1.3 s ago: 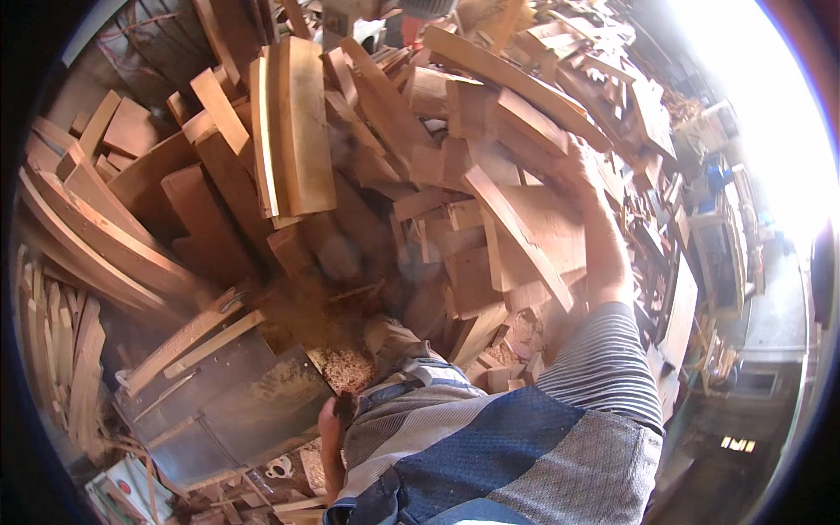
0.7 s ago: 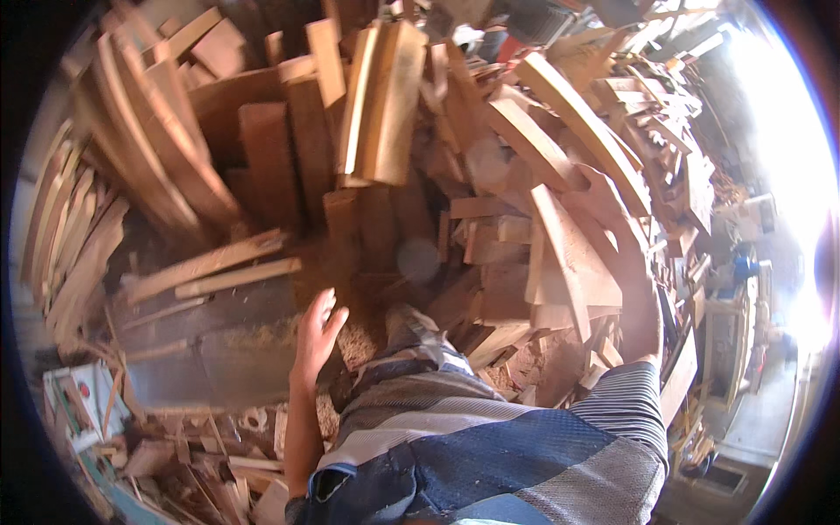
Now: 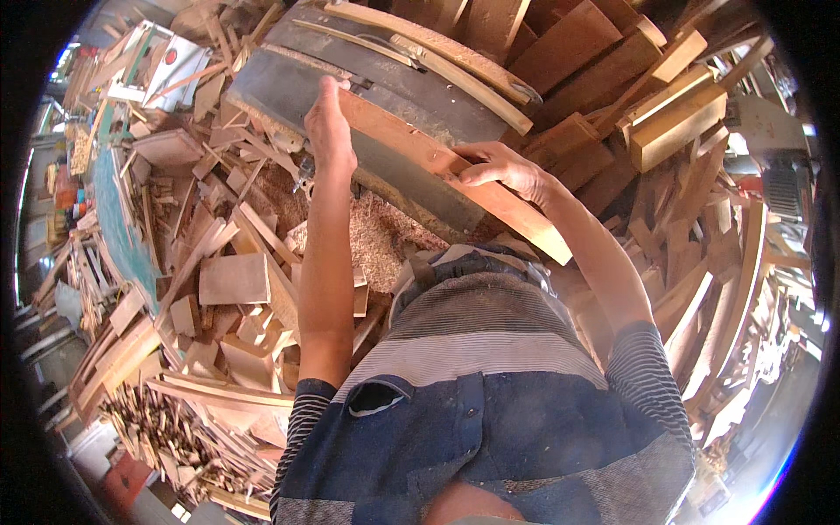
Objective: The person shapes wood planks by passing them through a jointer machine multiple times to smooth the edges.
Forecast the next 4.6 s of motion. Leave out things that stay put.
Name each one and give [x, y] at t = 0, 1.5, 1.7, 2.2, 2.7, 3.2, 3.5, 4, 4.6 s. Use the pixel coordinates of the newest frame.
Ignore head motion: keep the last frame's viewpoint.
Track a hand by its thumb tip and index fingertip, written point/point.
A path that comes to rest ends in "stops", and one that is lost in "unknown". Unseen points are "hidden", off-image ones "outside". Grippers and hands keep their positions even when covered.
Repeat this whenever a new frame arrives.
reddish-brown wood plank: [453, 164] [446, 192] [441, 186] [436, 193] [437, 194] [447, 191] [442, 185] [417, 173] [394, 164]
left hand: [322, 79]/[340, 82] [377, 173]/[406, 161] [372, 176]/[406, 156] [384, 173]/[414, 167] [387, 174]/[414, 171] [389, 176]/[413, 167] [417, 177]/[412, 181] [442, 174]/[422, 166] [411, 152]/[390, 148]
right hand: [464, 181]/[446, 158] [531, 240]/[528, 227] [529, 246]/[539, 216] [530, 248]/[531, 217] [526, 247]/[528, 216] [520, 242]/[532, 219] [516, 237]/[512, 236] [489, 224]/[493, 233] [468, 209]/[475, 226]

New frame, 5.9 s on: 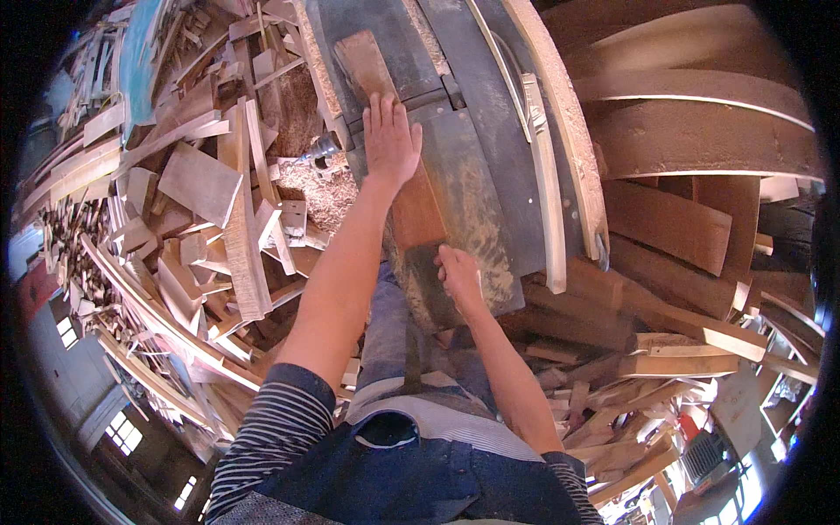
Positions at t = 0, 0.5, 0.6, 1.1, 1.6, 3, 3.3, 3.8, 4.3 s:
reddish-brown wood plank: [395, 138] [383, 83] [383, 75] [374, 46] [376, 31] [400, 283] [400, 292] [372, 296] [384, 288]
pale wooden push stick: [547, 181] [547, 181] [547, 181] [547, 181] [555, 178] [536, 233] [525, 216] [500, 99] [547, 291]
left hand: [417, 124]/[400, 104] [396, 51]/[381, 33] [395, 42]/[379, 25] [387, 12]/outside [387, 12]/[362, 6] [403, 303]/[392, 288] [405, 312]/[393, 293] [376, 320]/[363, 307] [387, 305]/[371, 285]
right hand: [445, 249]/[440, 268] [470, 275]/[475, 283] [469, 277]/[474, 285] [471, 280]/[475, 291] [550, 272]/[572, 266] [543, 311]/[558, 310] [522, 299]/[538, 301] [504, 181]/[520, 188] [538, 359]/[549, 358]

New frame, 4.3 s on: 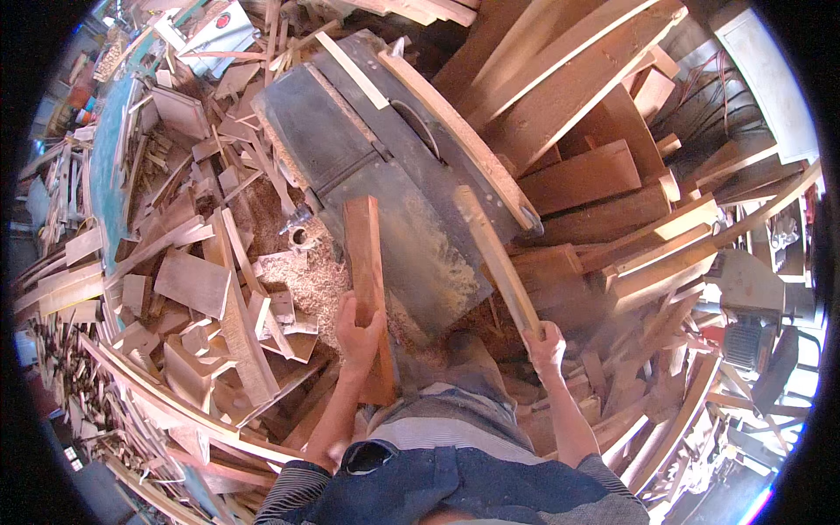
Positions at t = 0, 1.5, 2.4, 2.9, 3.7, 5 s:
reddish-brown wood plank: [369, 297] [369, 157] [411, 273] [395, 258] [348, 204] [322, 145]
pale wooden push stick: [500, 262] [485, 191] stops
left hand: [375, 311]/[358, 297] [355, 183]/[349, 164] [413, 283]/[401, 277] [407, 248]/[387, 236] [358, 188]/[340, 179] [326, 120]/[311, 115]
right hand: [525, 328]/[535, 324] [423, 287]/[445, 245] [453, 354]/[471, 315] [432, 340]/[435, 302] [386, 280]/[387, 242] [345, 201]/[346, 165]

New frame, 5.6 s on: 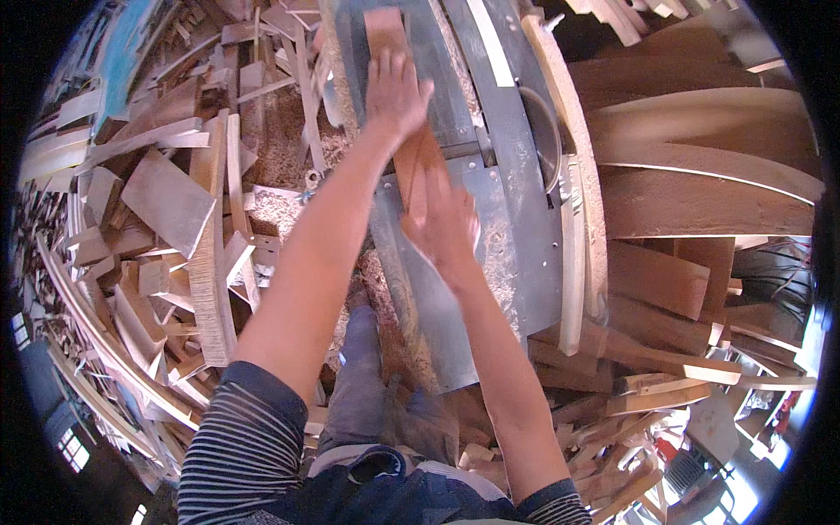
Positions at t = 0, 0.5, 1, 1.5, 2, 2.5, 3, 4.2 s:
reddish-brown wood plank: [406, 108] [449, 299] [418, 210] [409, 156] [406, 101] [407, 71] [407, 100] [419, 207]
left hand: [430, 80]/[407, 57] [474, 295]/[457, 274] [441, 193]/[423, 171] [431, 135]/[413, 114] [427, 76]/[409, 58] [423, 33]/[401, 11] [433, 69]/[412, 44] [441, 187]/[422, 163]
right hand: [410, 219]/[433, 172] [453, 395]/[472, 365] [428, 327]/[450, 286] [420, 279]/[443, 231] [413, 212]/[433, 163] [411, 152]/[432, 108] [414, 203]/[433, 157] [429, 325]/[450, 280]

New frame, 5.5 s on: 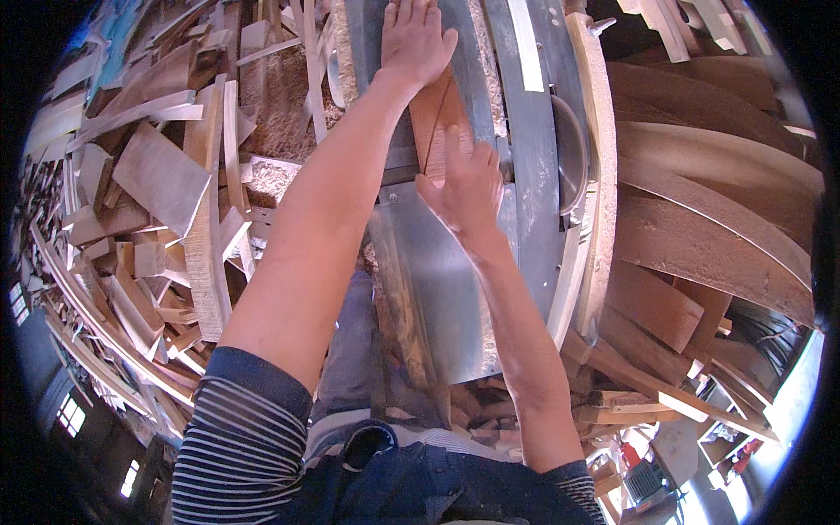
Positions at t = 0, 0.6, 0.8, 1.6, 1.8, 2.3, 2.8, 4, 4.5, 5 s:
reddish-brown wood plank: [428, 72] [427, 36] [404, 106] [446, 329] [452, 327] [449, 321] [438, 308] [432, 248] [426, 206] [411, 139]
left hand: [453, 32]/[432, 1] [348, 184]/[334, 145] [321, 268]/[320, 236] [423, 301]/[436, 290] [438, 306]/[443, 299] [425, 311]/[414, 293] [464, 303]/[451, 279] [455, 229]/[443, 198] [450, 165]/[435, 131] [439, 89]/[428, 59]
right hand: [427, 178]/[455, 130] [431, 144]/[458, 90] [415, 215]/[439, 165] [472, 422]/[467, 400] [468, 414]/[463, 400] [463, 393]/[455, 384] [455, 379]/[448, 389] [445, 341]/[438, 356] [436, 317]/[438, 317] [460, 343]/[464, 341]

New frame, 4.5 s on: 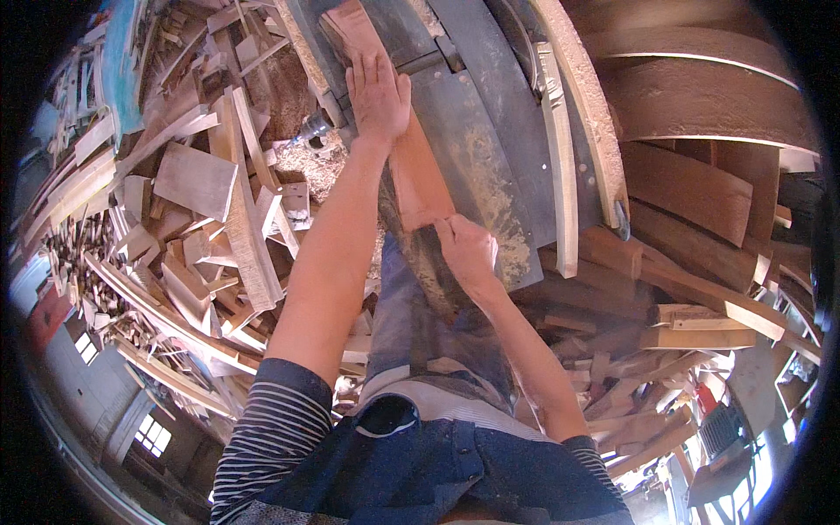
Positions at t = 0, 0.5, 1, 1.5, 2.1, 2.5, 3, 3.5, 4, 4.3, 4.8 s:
reddish-brown wood plank: [394, 115] [373, 70] [360, 36] [352, 2] [314, 14] [357, 164] [449, 249] [545, 228] [557, 222] [572, 211] [570, 206]
pale wooden push stick: [562, 157] [562, 157] [562, 157] [562, 157] [562, 157] [562, 157] [581, 156] [600, 169] stops
left hand: [406, 76]/[384, 54] [380, 23]/[362, 5] outside outside outside [341, 176]/[337, 151] [457, 268]/[446, 243] [553, 243]/[511, 211] [548, 210]/[535, 199] [562, 195]/[550, 187] [562, 193]/[552, 189]
right hand: [435, 223]/[440, 225] [471, 252]/[478, 252] [487, 253]/[496, 264] [487, 252]/[497, 264] [484, 241]/[493, 248] [501, 243]/[510, 241] [585, 244]/[596, 250] [575, 300]/[575, 291] [569, 300]/[569, 292] [584, 293]/[581, 285] [576, 296]/[568, 307]

